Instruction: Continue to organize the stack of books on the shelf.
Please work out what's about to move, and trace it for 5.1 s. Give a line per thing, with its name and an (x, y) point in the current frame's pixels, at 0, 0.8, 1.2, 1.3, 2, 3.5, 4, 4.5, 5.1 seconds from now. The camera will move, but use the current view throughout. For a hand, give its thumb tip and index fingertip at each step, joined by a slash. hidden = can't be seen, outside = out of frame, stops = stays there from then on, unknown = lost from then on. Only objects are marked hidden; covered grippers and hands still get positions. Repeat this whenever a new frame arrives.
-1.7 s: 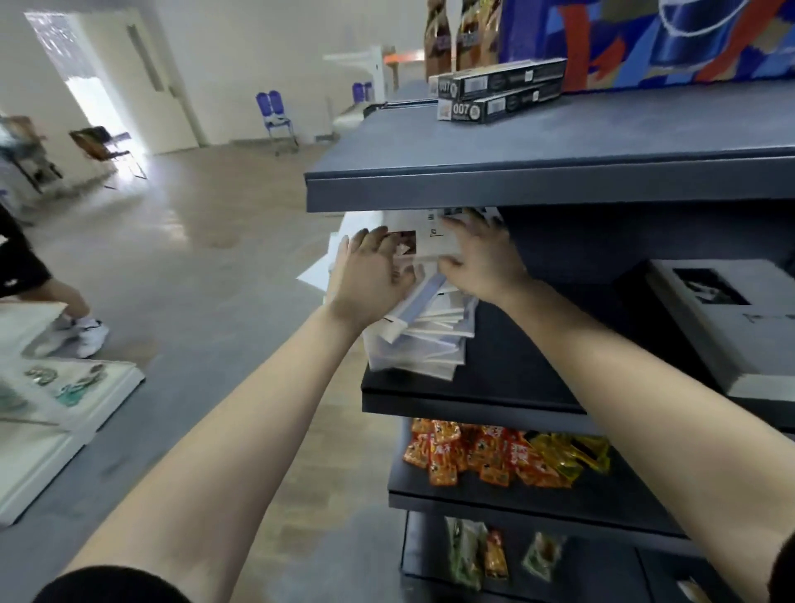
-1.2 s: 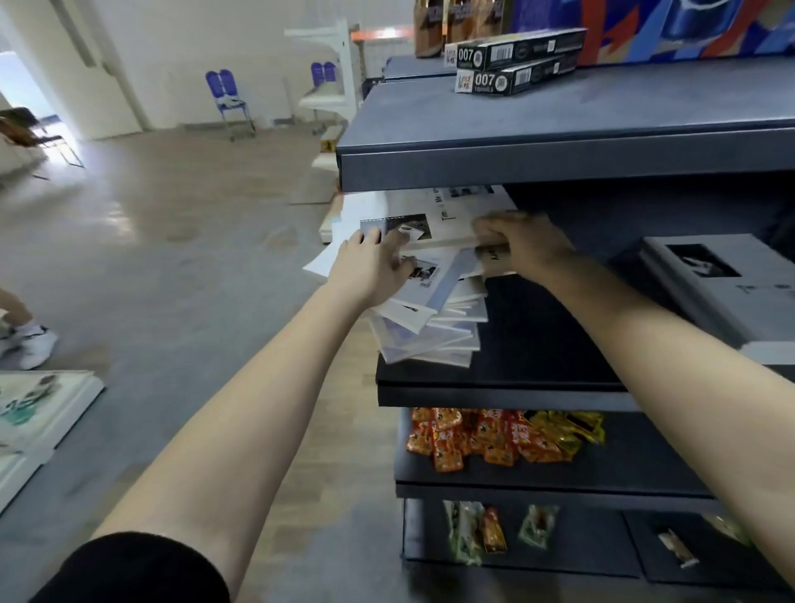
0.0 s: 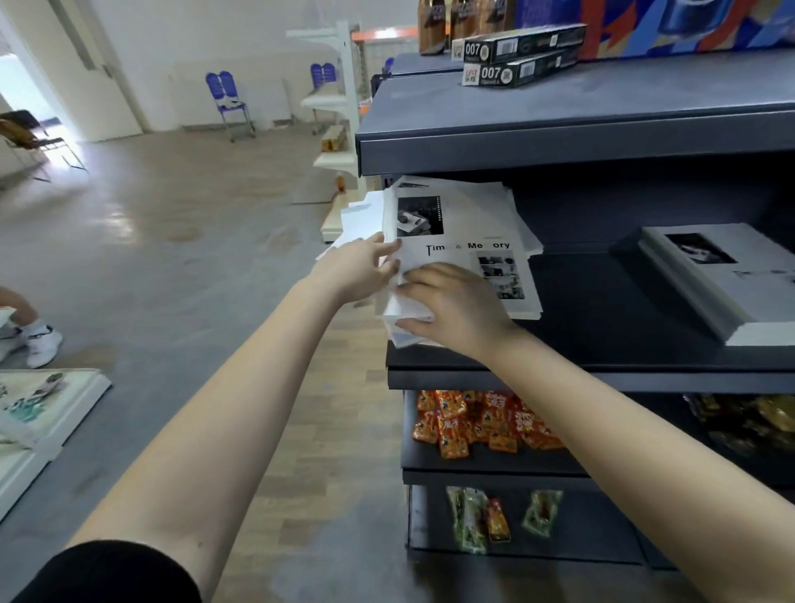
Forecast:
white notebook with black photo and collage: (457, 249) (457, 240) (456, 241) (458, 243) (574, 253) (672, 276) (684, 272) (697, 268) (697, 268)
white notebook with blue spine and stamp picture: (358, 228) (358, 228) (358, 228) (358, 228) (358, 228) (358, 228) (358, 228) (358, 228) (383, 232)
left hand: (397, 257)/(401, 243) (453, 311)/(430, 257) (458, 304)/(451, 269) (468, 304)/(460, 270) (635, 296)/(636, 264) (786, 318)/(767, 286) (779, 322)/(769, 288) (635, 256)/(628, 235) (456, 280)/(424, 252)
right hand: (401, 323)/(399, 288) (477, 307)/(488, 263) (486, 310)/(498, 269) (493, 311)/(508, 272) (671, 296)/(671, 278) outside outside/(782, 296) (646, 263)/(630, 229) (451, 280)/(430, 238)

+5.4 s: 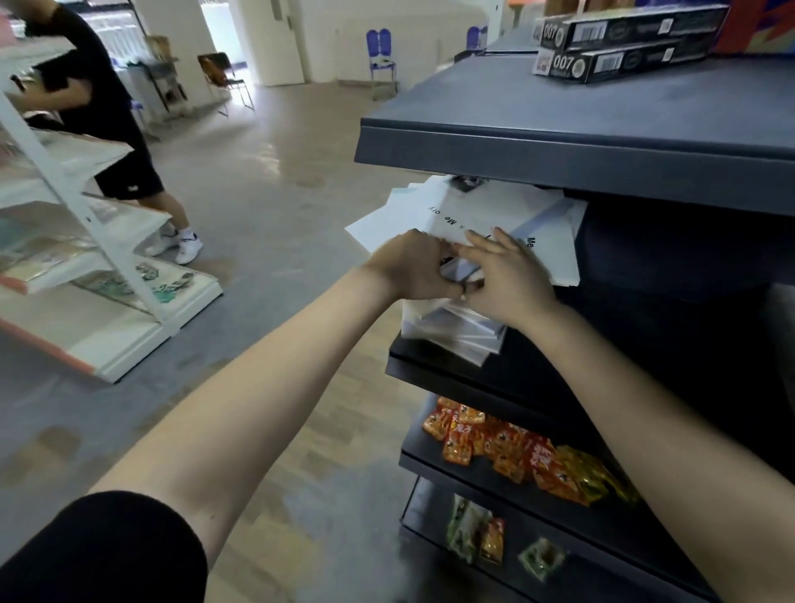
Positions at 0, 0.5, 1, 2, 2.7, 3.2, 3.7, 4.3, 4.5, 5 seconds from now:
white notebook with blue spine and stamp picture: (441, 221) (460, 226) (483, 224) (533, 250) (515, 246) (603, 264) outside outside outside outside
left hand: (465, 287)/(445, 269) (415, 275)/(447, 256) (406, 253)/(442, 243) (456, 300)/(466, 268) (489, 316)/(483, 258) (596, 340)/(604, 275) outside outside outside outside
right hand: (461, 283)/(453, 239) (494, 257)/(489, 227) (584, 244)/(548, 221) (451, 306)/(464, 298) (536, 326)/(541, 281) (661, 349)/(661, 312) outside outside outside outside

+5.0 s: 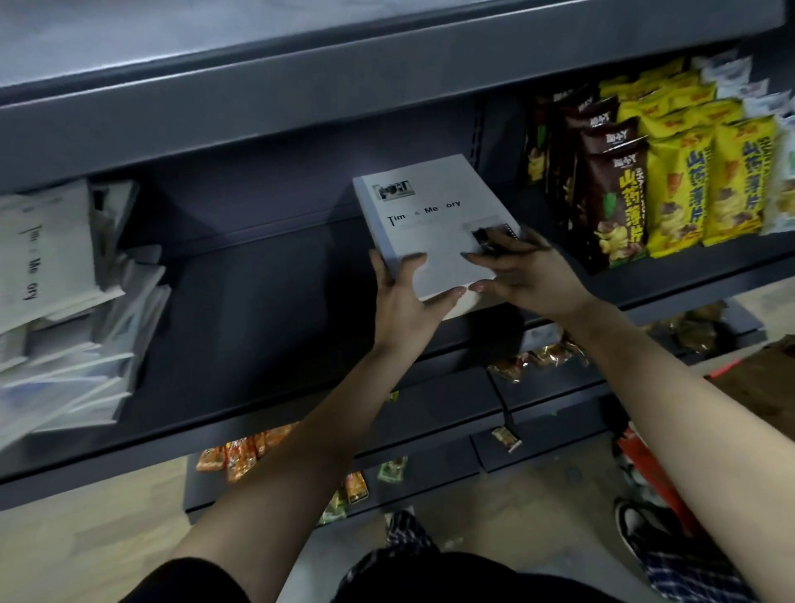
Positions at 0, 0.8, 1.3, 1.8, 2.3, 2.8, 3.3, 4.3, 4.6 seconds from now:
white notebook with seascape photo: (43, 255) (43, 255) (43, 255) (96, 244) (104, 237) (113, 224) (141, 233) (149, 234) (160, 237)
left hand: (461, 293)/(426, 256) (387, 335)/(372, 296) (225, 376)/(230, 344) outside outside outside outside outside outside/(3, 341)
right hand: (475, 282)/(472, 246) (413, 288)/(399, 261) (245, 349)/(232, 325) (96, 303)/(47, 258) (67, 292)/(46, 265) outside (67, 324)/(36, 317) outside (76, 364)/(56, 301)

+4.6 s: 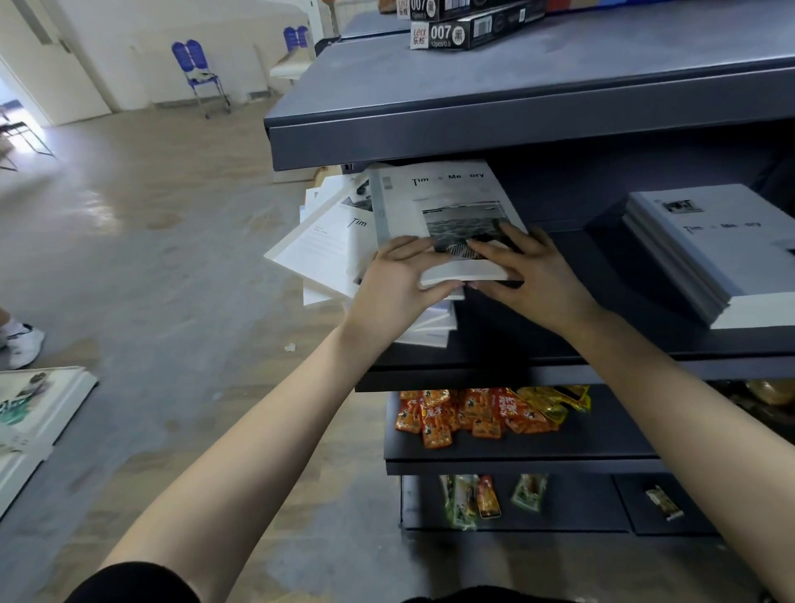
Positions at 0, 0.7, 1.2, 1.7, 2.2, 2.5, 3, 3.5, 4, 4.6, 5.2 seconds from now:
white notebook with seascape photo: (445, 220) (599, 234) (740, 264) (704, 248) (695, 238) stops
white notebook with black photo and collage: (329, 242) (329, 242) (329, 242) (329, 242) (329, 242) (329, 242) (329, 242) (329, 242) (378, 224) (392, 228) (428, 234)
left hand: (457, 281)/(445, 258) (636, 292)/(623, 274) outside/(776, 305) (783, 314)/(759, 283) (788, 292)/(762, 263) (779, 291)/(764, 261) (729, 282)/(710, 258) (494, 245)/(486, 203) (398, 316)/(371, 266) (393, 293)/(382, 272) (463, 300)/(428, 272)
right hand: (476, 287)/(473, 239) (670, 289)/(675, 261) outside outside/(782, 275) outside/(780, 266) outside (760, 260)/(729, 242) (532, 231)/(512, 215) (388, 302)/(356, 250) (457, 264)/(431, 251) (490, 289)/(469, 248)

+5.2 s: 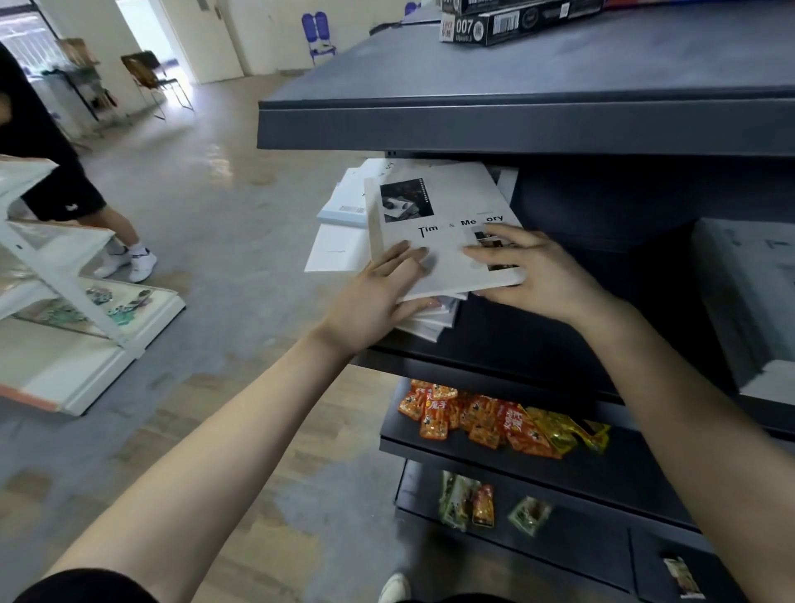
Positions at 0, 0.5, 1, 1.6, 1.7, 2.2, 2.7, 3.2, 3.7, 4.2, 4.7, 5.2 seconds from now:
white notebook with black photo and collage: (441, 228) (525, 239) (782, 306) outside outside outside outside outside outside (794, 285) outside (781, 280)
left hand: (436, 297)/(422, 265) (538, 311)/(534, 285) (791, 377)/(789, 344) outside outside outside outside outside outside outside outside (694, 283)/(702, 225)
right hand: (478, 293)/(466, 249) (577, 314)/(588, 259) outside outside outside outside outside outside outside outside outside (737, 295)/(739, 234)

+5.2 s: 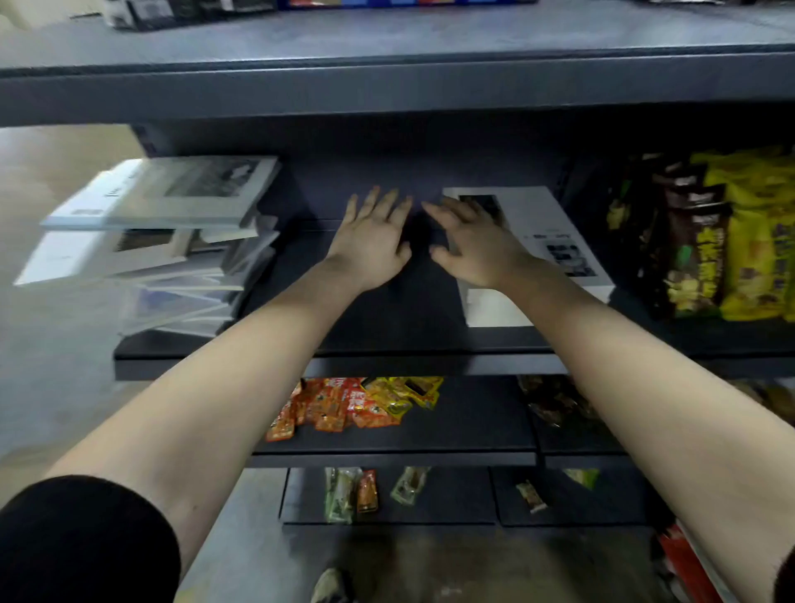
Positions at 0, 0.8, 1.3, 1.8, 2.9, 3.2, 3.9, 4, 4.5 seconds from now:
white notebook with seascape photo and pale blue spine: (168, 191) (155, 187) (152, 205) (164, 219) (181, 205) (274, 199) (489, 218) (507, 228) (523, 230)
left hand: (405, 241)/(404, 193) (104, 253)/(102, 250) (155, 251)/(174, 215) (62, 248)/(135, 218) (157, 259)/(168, 224) (245, 247)/(246, 215) (464, 278)/(459, 238) (485, 290)/(478, 251) (520, 288)/(514, 255)
right hand: (430, 246)/(427, 197) (207, 236)/(175, 202) (166, 257)/(174, 250) (227, 254)/(214, 239) (204, 253)/(206, 222) (289, 251)/(293, 216) (503, 281)/(510, 247) (525, 294)/(528, 261) (564, 287)/(554, 261)

